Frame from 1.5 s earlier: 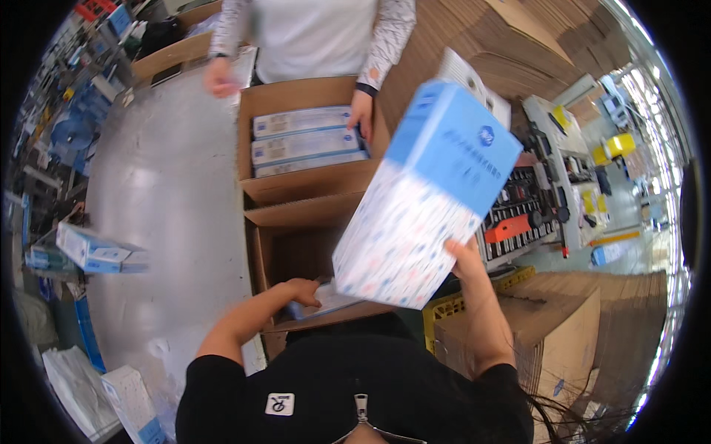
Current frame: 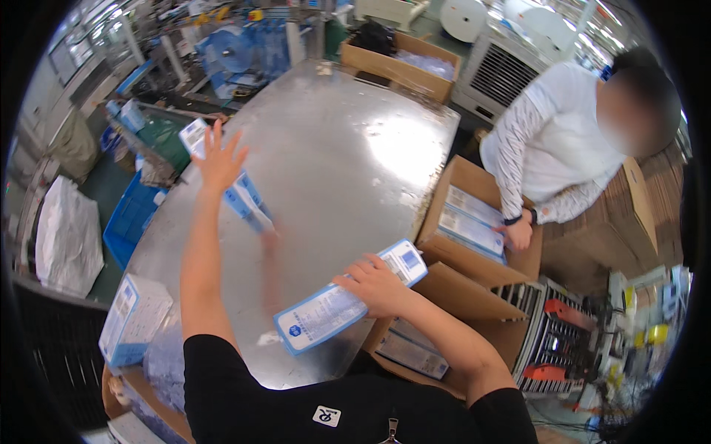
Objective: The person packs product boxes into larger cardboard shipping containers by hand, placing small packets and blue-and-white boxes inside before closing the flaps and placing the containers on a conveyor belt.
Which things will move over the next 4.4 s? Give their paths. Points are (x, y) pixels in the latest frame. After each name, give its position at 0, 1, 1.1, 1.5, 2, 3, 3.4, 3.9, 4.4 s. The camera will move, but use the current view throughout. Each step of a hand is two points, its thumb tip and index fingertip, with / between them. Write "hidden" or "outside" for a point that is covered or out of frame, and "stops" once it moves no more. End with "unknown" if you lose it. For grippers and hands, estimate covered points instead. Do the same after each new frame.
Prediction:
blue-and-white product box: (350, 297) (542, 340) (534, 351) (525, 334) (426, 366) (415, 364) stops
blue-and-white product box: (226, 178) (455, 284) (484, 311) (414, 322) (428, 314) stops
small clear plastic packet: hidden hidden hidden hidden hidden (207, 328) (332, 315) (314, 301) (320, 324)
small clear plastic packet: hidden hidden hidden hidden hidden hidden (355, 352) (385, 305) (364, 326)
left hand: (249, 160)/(241, 146) (368, 295)/(389, 261) (399, 326)/(428, 286) (431, 338)/(427, 326) (392, 352)/(396, 341) (195, 322)/(209, 330) (320, 315)/(339, 333) (303, 303)/(316, 318) (316, 328)/(326, 321)
right hand: (358, 309)/(337, 282) (550, 374)/(546, 347) (542, 373)/(536, 353) (512, 372)/(519, 349) (427, 350)/(432, 322) (371, 339)/(364, 327) (359, 350)/(360, 341) (381, 311)/(376, 303) (369, 342)/(365, 334)

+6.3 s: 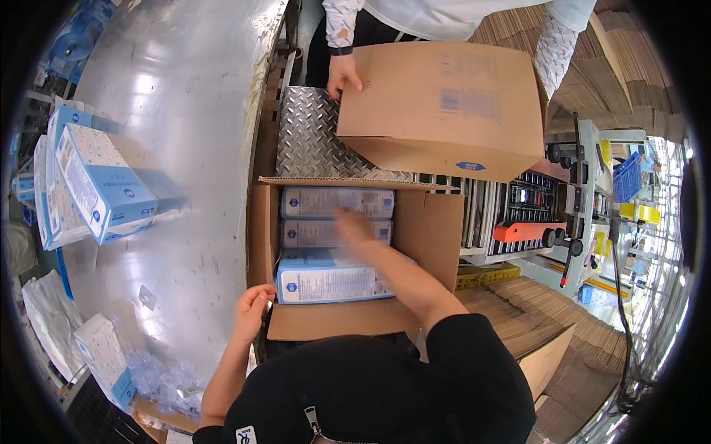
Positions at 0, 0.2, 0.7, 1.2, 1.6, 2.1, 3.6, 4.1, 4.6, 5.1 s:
blue-and-white product box: (106, 183) (106, 183) (96, 186) (135, 210) (190, 275) (428, 195) (396, 209) (414, 218) (414, 218) hidden
blue-and-white product box: (61, 172) (61, 172) (61, 172) (72, 162) (124, 200) (135, 240) (419, 269) (460, 296) (460, 296) hidden
brown cardboard shipping carton: (355, 258) (355, 258) (355, 258) (355, 258) (355, 258) (355, 258) (355, 258) (385, 245) (406, 254) (473, 218)
left hand: (263, 292)/(272, 289) (255, 285)/(264, 280) (99, 201)/(75, 192) (81, 200)/(60, 186) (133, 264)/(103, 232) (153, 276)/(173, 269) (302, 230)/(292, 202) (274, 220)/(270, 210) (371, 219)/(373, 195) (385, 205)/(371, 189)
right hand: (332, 223)/(337, 218) (378, 213)/(382, 206) (279, 197)/(290, 189) (217, 218)/(187, 214) (203, 296)/(164, 316) (477, 282)/(472, 212) (333, 244)/(334, 207) (411, 274)/(419, 236) (440, 245)/(460, 234) (481, 195)/(483, 187)

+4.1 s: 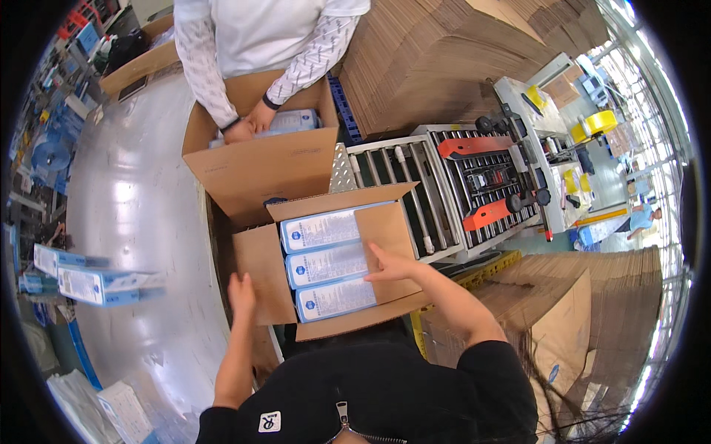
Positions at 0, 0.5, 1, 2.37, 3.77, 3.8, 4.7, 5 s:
brown cardboard shipping carton: (331, 261) (349, 261) (404, 210) (512, 179) hidden hidden hidden hidden
brown cardboard shipping carton: (558, 344) (558, 344) (558, 344) (551, 361) (392, 293) (386, 292) (332, 283) (386, 257)
left hand: (246, 274)/(243, 269) (309, 242)/(305, 223) (330, 232)/(316, 224) (315, 289)/(314, 287) (254, 318)/(233, 318) (236, 308)/(217, 313) (246, 286)/(250, 270) (300, 284)/(298, 274)
right hand: (373, 281)/(372, 247) (396, 248)/(416, 234) (420, 191)/(421, 183) (508, 338)/(523, 322) (421, 306)/(437, 290) (424, 313)/(436, 292) (375, 279)/(375, 242) (463, 231)/(445, 232)

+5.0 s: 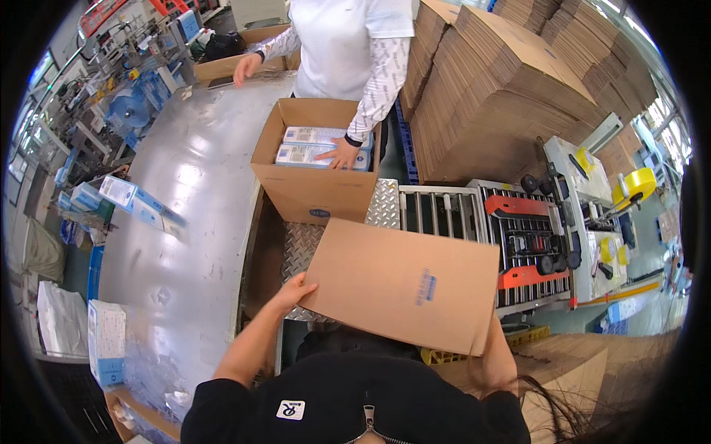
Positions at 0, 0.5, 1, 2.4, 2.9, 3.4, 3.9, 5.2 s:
brown cardboard shipping carton: (400, 283) (382, 267) (344, 263) (322, 266) stops
blue-and-white product box: (133, 201) (133, 201) (133, 201) (182, 250) (447, 234) (315, 251) hidden (311, 275)
blue-and-white product box: hidden (97, 193) (97, 193) (155, 227) (267, 224) (312, 297) stops
blue-and-white product box: hidden hidden hidden (129, 204) (129, 204) (129, 204) (171, 204) (358, 198)
blue-and-white product box: hidden hidden hidden hidden (86, 174) (86, 174) (86, 174) (172, 222)
left hand: (314, 284)/(316, 278) (353, 285)/(349, 258) (290, 267)/(286, 269) (159, 250)/(144, 225) (236, 268)/(228, 233) (295, 318)/(297, 310) (170, 220)/(156, 197) (172, 216)/(172, 186)
right hand: (487, 282)/(470, 281) (434, 278)/(457, 244) (417, 272)/(414, 265) (214, 264)/(188, 255) (478, 266)/(465, 247) (344, 273)/(315, 249) (258, 257)/(237, 241) (384, 246)/(378, 211)

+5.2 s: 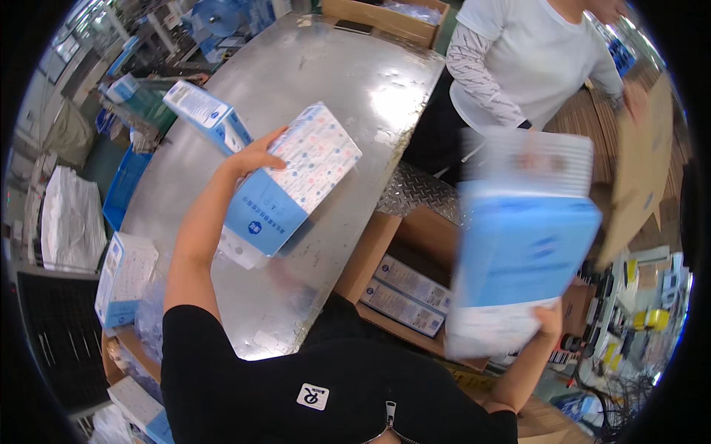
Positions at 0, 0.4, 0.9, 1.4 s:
blue-and-white product box: (520, 261) (509, 333) (429, 294) (420, 321)
blue-and-white product box: (291, 181) (492, 296) (440, 273) (415, 261)
left hand: (284, 167)/(289, 128) (376, 294)/(415, 268) (404, 292)/(404, 273) (240, 298)/(237, 291)
right hand: (527, 314)/(524, 276) (520, 346)/(517, 328) (470, 315)/(465, 298) (421, 296)/(421, 282)

